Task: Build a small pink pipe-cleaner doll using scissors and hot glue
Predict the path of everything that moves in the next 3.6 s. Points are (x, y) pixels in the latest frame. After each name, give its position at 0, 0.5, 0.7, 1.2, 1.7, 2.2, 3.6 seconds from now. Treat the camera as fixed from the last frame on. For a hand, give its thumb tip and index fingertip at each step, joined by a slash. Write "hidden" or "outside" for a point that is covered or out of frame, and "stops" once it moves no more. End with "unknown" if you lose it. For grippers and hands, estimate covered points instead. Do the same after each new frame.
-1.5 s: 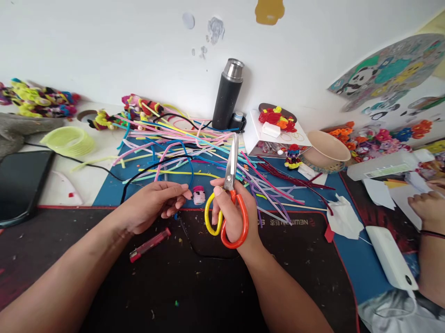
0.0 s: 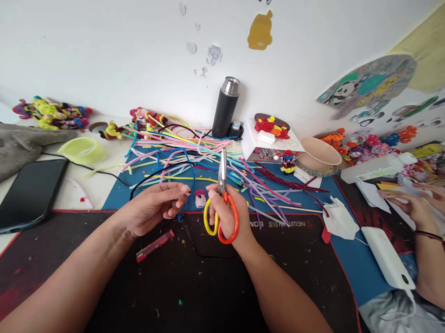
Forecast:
red and yellow handled scissors: (222, 193) (213, 209) (194, 244) (177, 250) (170, 263) stops
blue pipe cleaner: (193, 179) (190, 183) (190, 181) (189, 187) (191, 184) (195, 179) (196, 180)
left hand: (193, 188)/(181, 201) (181, 189)/(171, 200) (165, 190)/(157, 198) (158, 194)/(148, 200) (190, 190)/(179, 194) (200, 201)/(191, 206) (197, 214)/(197, 213)
right hand: (208, 189)/(206, 191) (196, 209)/(197, 210) (178, 252)/(190, 242) (161, 264)/(183, 243) (170, 279)/(175, 257) (229, 224)/(234, 231) (245, 207)/(239, 224)

